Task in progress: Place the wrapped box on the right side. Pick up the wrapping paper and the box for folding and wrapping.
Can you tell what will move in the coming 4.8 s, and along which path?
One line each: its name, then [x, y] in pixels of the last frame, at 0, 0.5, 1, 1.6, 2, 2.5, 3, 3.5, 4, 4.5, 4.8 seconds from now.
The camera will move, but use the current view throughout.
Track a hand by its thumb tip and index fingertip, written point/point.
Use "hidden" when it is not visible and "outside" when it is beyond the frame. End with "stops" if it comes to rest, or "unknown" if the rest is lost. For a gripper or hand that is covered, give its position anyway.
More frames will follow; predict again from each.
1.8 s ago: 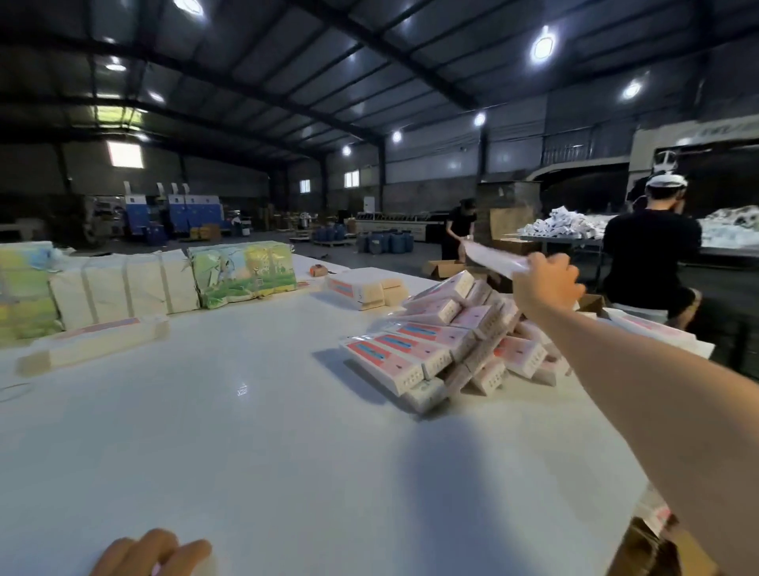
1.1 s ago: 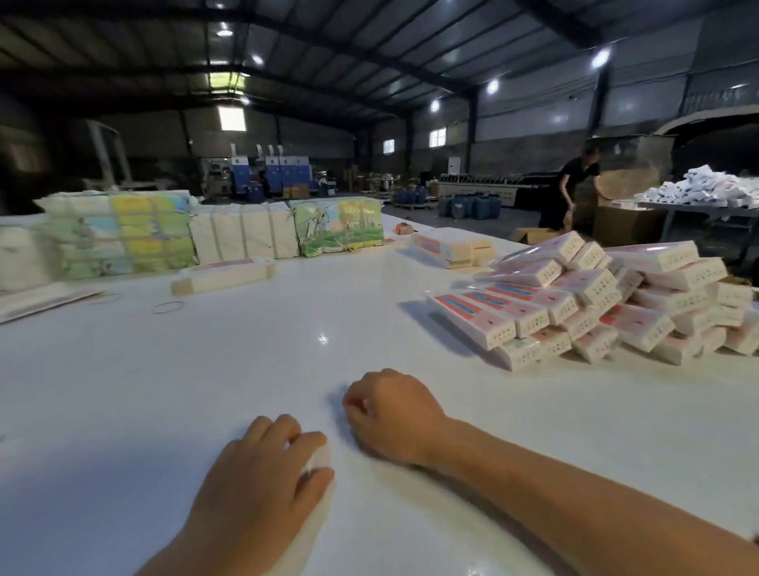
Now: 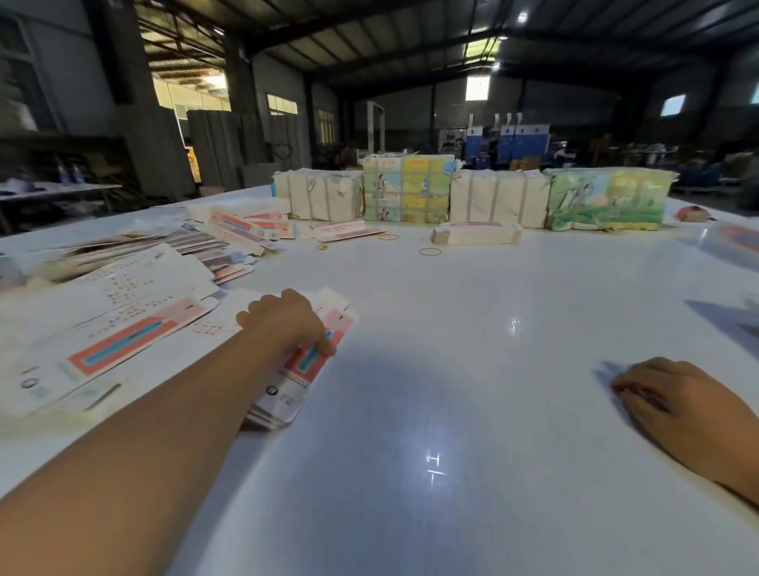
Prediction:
pink and white toothbrush box: [296, 354] [483, 351] [541, 387] [561, 382] [550, 377] [546, 377] [537, 349] [542, 363] [541, 375] [558, 379] [549, 381]
left hand: [334, 352]/[293, 314] [477, 294]/[485, 312] [534, 333]/[528, 349] [593, 355]/[569, 339] [600, 425]/[590, 325] [601, 411]/[587, 344] [581, 385]/[544, 337] [599, 391]/[551, 348] [602, 403]/[558, 351] [628, 410]/[582, 357] [631, 406]/[583, 355]
right hand: [633, 408]/[622, 409] [624, 384]/[619, 394] [657, 372]/[627, 386] [651, 363]/[614, 359] [639, 387]/[609, 366] [638, 395]/[609, 380] [689, 333]/[666, 349] [661, 345]/[647, 344] [655, 349]/[636, 349] [660, 338]/[647, 328] [651, 339]/[625, 319]

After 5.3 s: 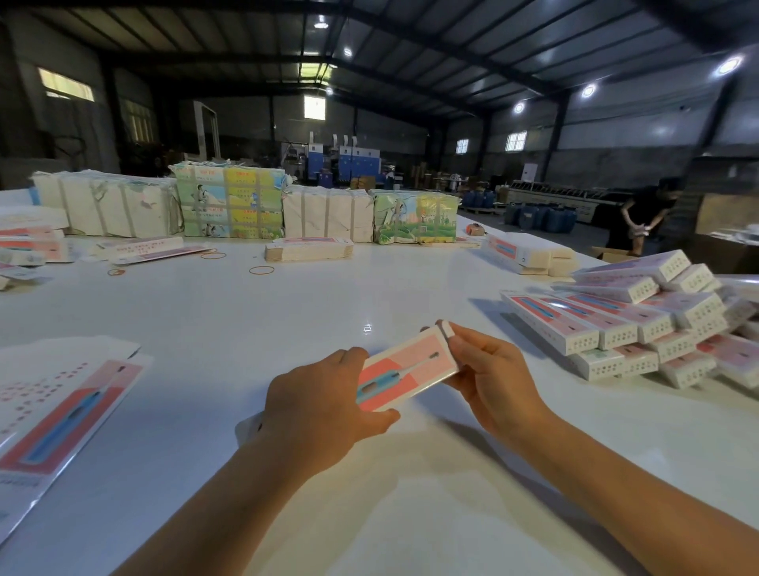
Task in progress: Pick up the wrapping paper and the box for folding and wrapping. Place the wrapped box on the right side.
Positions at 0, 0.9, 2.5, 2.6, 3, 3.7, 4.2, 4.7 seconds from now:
pink and white toothbrush box: [362, 388] [356, 381] [706, 282] stops
pink and white toothbrush box: [55, 416] [55, 416] [55, 416] [55, 416] [55, 416] outside [136, 390] [357, 397]
left hand: [405, 402]/[373, 352] [396, 392]/[359, 362] unknown
right hand: [450, 335]/[428, 327] [428, 348]/[420, 331] unknown

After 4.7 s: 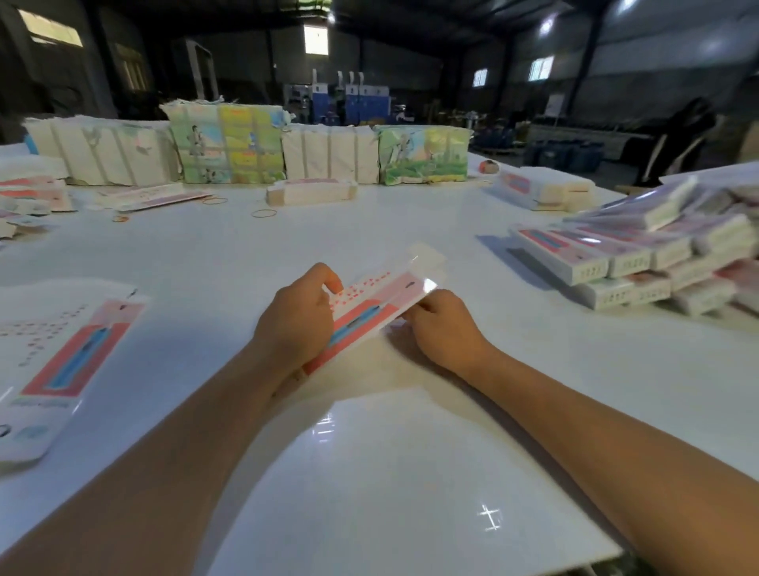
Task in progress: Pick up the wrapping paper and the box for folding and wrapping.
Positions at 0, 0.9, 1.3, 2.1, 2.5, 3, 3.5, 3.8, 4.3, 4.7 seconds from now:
pink and white toothbrush box: [350, 317] [348, 314] [345, 316] [338, 313] [339, 318] [353, 309] [325, 315] stops
left hand: [327, 286]/[337, 288] [380, 351]/[367, 270] [391, 347]/[375, 283] [382, 333]/[353, 287] [389, 333]/[358, 290] [406, 321]/[367, 292] [379, 320]/[355, 281] [377, 319]/[355, 270] [377, 323]/[357, 268] [378, 314]/[356, 267]
right hand: [409, 307]/[390, 318] [413, 309]/[397, 301] [413, 304]/[396, 302] [416, 287]/[430, 246] [418, 290]/[403, 288] [419, 265]/[405, 263] [410, 272]/[385, 271] [419, 271]/[394, 257] [418, 275]/[395, 260] [402, 287]/[395, 258]

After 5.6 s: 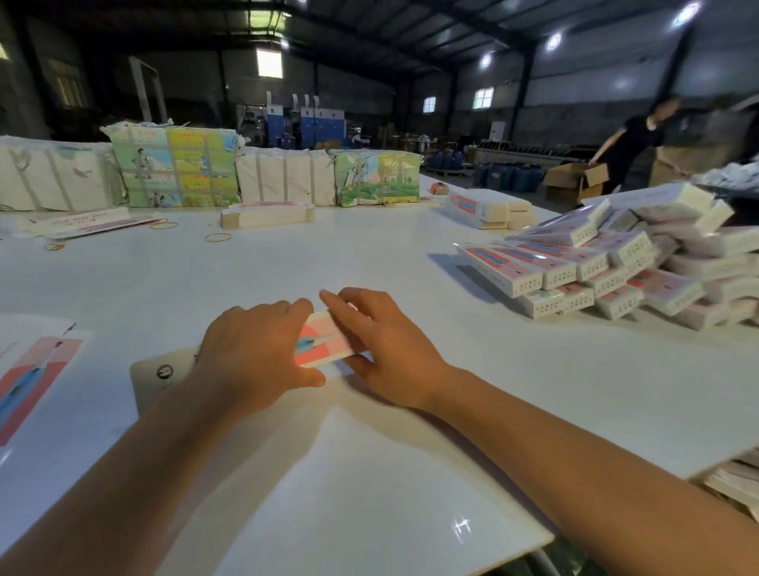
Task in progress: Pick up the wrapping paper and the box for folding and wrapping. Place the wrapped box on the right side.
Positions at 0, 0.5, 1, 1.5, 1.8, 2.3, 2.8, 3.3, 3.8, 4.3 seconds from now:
pink and white toothbrush box: [291, 348] [551, 268] [742, 209] hidden hidden hidden hidden hidden hidden hidden
pink and white toothbrush box: [26, 380] [26, 380] [26, 380] [26, 380] [26, 380] outside [263, 332] [317, 356] [335, 332] [327, 339]

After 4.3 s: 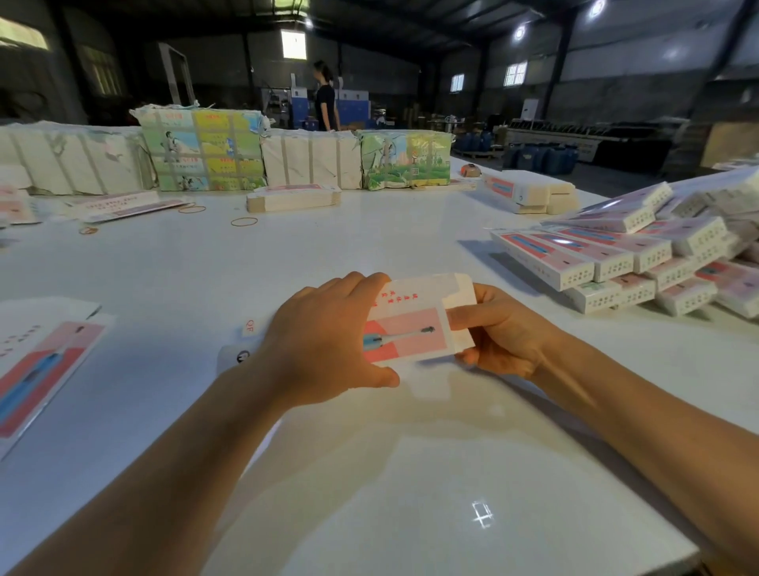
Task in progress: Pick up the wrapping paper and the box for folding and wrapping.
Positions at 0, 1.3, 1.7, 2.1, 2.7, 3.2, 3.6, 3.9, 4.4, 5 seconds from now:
pink and white toothbrush box: [358, 333] [355, 328] [342, 319] [332, 322] [344, 333] [354, 325] [347, 335] [336, 335] [338, 334] [349, 331]
left hand: [404, 371]/[392, 277] [395, 363]/[391, 276] [378, 354]/[353, 304] [376, 348]/[346, 301] [396, 354]/[366, 297] [406, 335]/[363, 294] [416, 338]/[374, 308] [395, 335]/[364, 290] [397, 338]/[368, 290] [410, 327]/[371, 288]
right hand: [437, 325]/[413, 300] [432, 329]/[446, 304] [434, 292]/[433, 289] [419, 310]/[407, 291] [415, 302]/[409, 282] [416, 288]/[452, 248] [413, 298]/[403, 305] [420, 287]/[392, 282] [428, 291]/[398, 280] [426, 296]/[409, 291]

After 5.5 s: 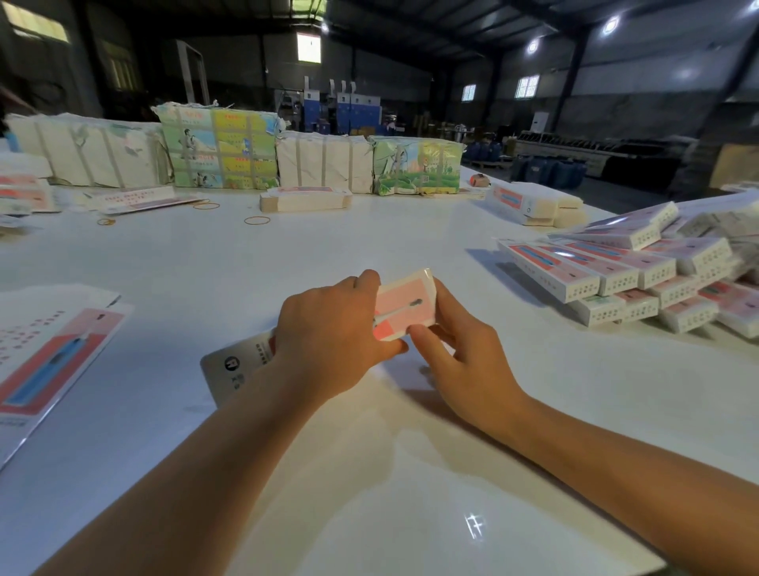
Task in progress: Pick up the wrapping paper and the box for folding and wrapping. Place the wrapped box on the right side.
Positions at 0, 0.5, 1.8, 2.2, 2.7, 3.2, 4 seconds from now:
pink and white toothbrush box: [342, 329] [325, 335] outside hidden hidden hidden hidden
pink and white toothbrush box: [42, 361] [42, 361] [42, 361] [42, 361] [42, 361] outside [362, 339]
left hand: [411, 329]/[375, 283] [404, 346]/[369, 296] unknown
right hand: [414, 320]/[404, 285] [401, 336]/[416, 252] unknown

